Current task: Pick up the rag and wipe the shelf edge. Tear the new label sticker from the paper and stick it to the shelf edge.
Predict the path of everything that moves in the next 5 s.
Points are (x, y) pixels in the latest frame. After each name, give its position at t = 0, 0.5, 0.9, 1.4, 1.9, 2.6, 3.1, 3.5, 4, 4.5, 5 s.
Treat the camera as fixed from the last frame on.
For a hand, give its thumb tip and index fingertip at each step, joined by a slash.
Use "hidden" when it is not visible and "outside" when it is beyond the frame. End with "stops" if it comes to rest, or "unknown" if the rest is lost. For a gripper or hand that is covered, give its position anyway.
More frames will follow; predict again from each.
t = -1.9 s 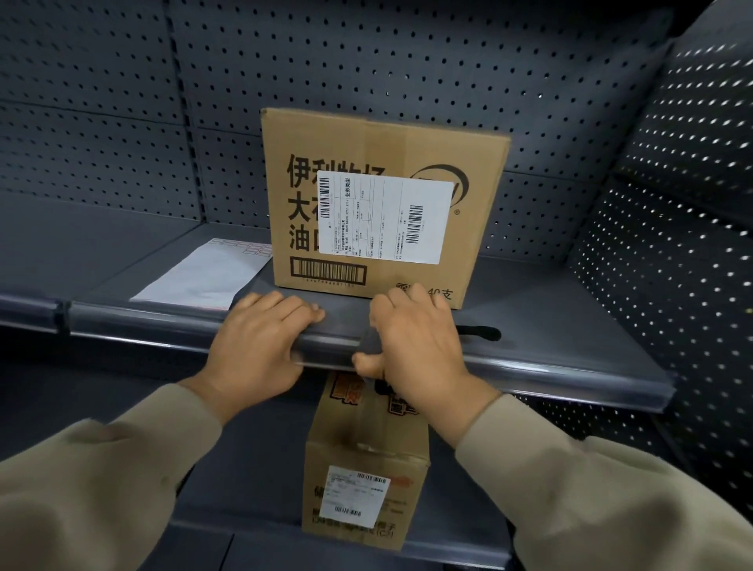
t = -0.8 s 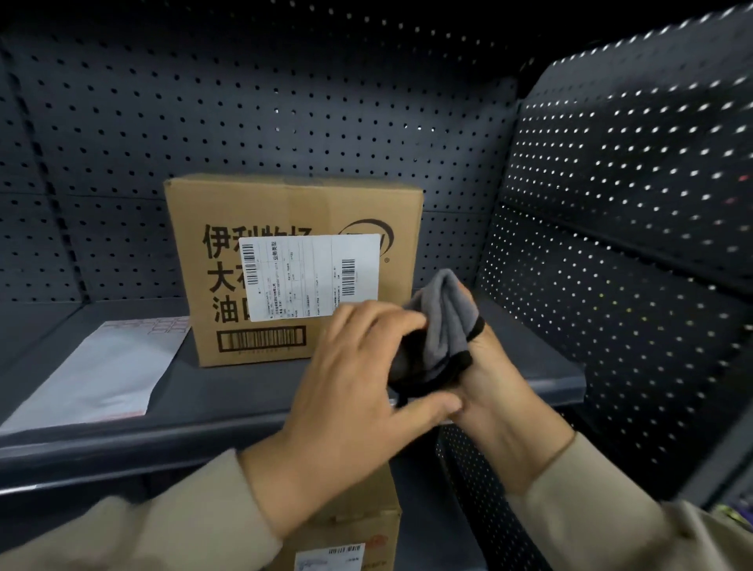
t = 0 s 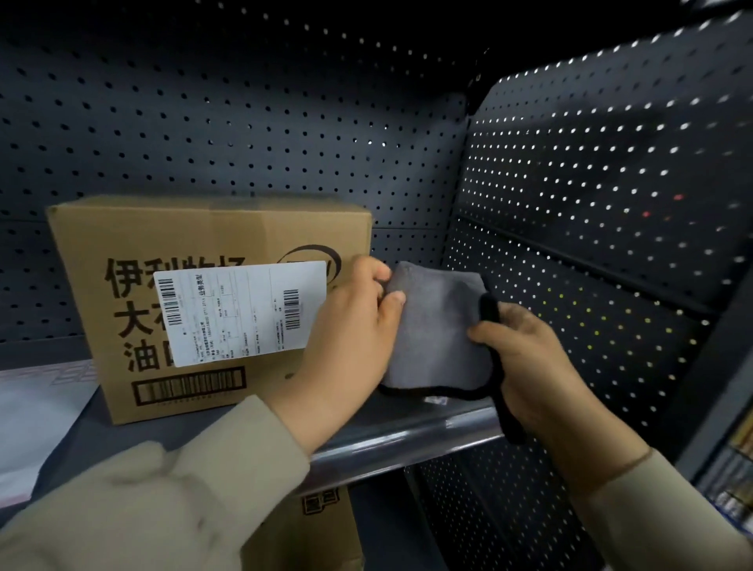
gray rag with black trim: (439, 331) (441, 345) (436, 351) stops
white label backing sheet: (29, 424) (29, 424) (29, 424) (29, 424) (29, 424) outside outside outside outside outside (3, 379)
small red-bordered label sticker: hidden hidden hidden hidden hidden hidden hidden hidden hidden outside (8, 281)
left hand: (400, 286)/(392, 279) (415, 346)/(415, 320) (422, 337)/(437, 330) (36, 201)/(83, 201) outside outside outside outside outside outside outside
right hand: (464, 330)/(465, 309) (469, 319)/(472, 302) (433, 334)/(429, 334) (297, 241)/(285, 232) outside outside outside outside outside (7, 280)/outside (21, 285)/(6, 299)

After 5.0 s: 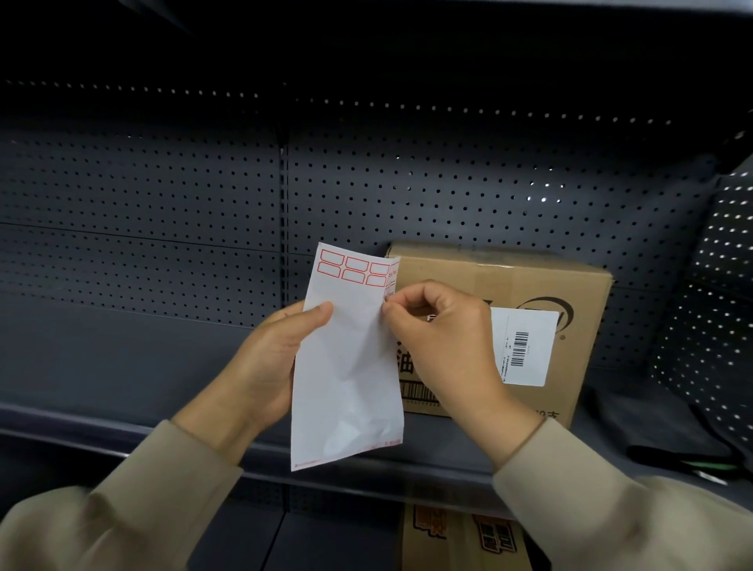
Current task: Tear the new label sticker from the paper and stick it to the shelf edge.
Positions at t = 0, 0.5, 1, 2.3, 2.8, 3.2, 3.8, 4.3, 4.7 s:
white label backing sheet: (348, 357) (308, 342) (301, 386) (310, 394) stops
small red-bordered label sticker: (387, 300) (415, 301) (442, 352) (497, 421) (547, 422) (540, 440) (493, 499) (486, 495) (485, 493)
left hand: (330, 310)/(356, 303) (295, 302)/(312, 299) (293, 366)/(280, 352) (476, 420)/(492, 431) (549, 490)/(578, 512) (476, 474)/(506, 506) (492, 485)/(484, 503) (474, 491)/(474, 510) (478, 489)/(475, 510)
right hand: (389, 304)/(387, 311) (424, 311)/(424, 315) (444, 341)/(446, 346) (506, 414)/(513, 434) (553, 422)/(557, 438) (549, 442)/(550, 454) (498, 491)/(507, 511) (492, 488)/(499, 504) (490, 489)/(503, 510)

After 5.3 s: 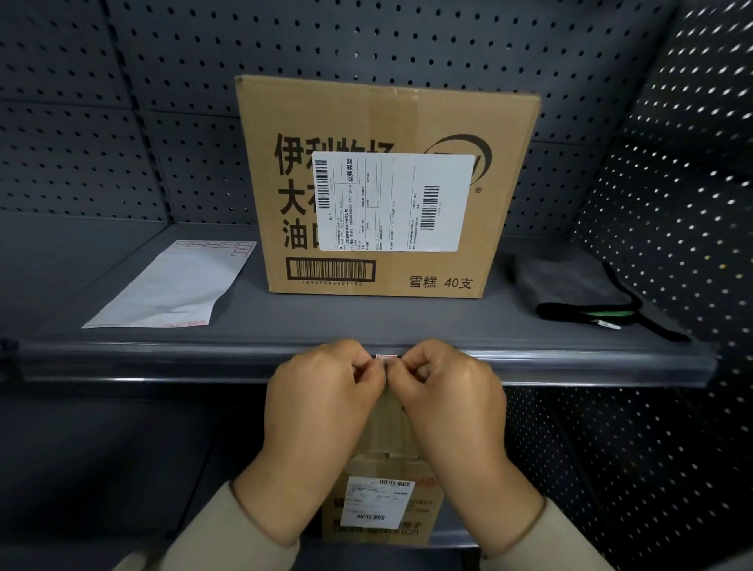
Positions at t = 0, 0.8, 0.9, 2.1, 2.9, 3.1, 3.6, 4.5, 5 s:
left hand: (381, 362)/(370, 380) (378, 345)/(345, 377) (373, 343)/(341, 379) (348, 355)/(358, 362) (372, 363)/(375, 331) (377, 377)/(374, 331) (372, 379)/(372, 339) (382, 371)/(375, 340) (374, 384)/(373, 344)
right hand: (387, 359)/(402, 376) (397, 347)/(421, 372) (408, 348)/(427, 370) (397, 381)/(389, 379) (376, 381)/(369, 382) (383, 380)/(380, 390) (397, 377)/(391, 382) (425, 373)/(417, 385) (392, 376)/(383, 373)

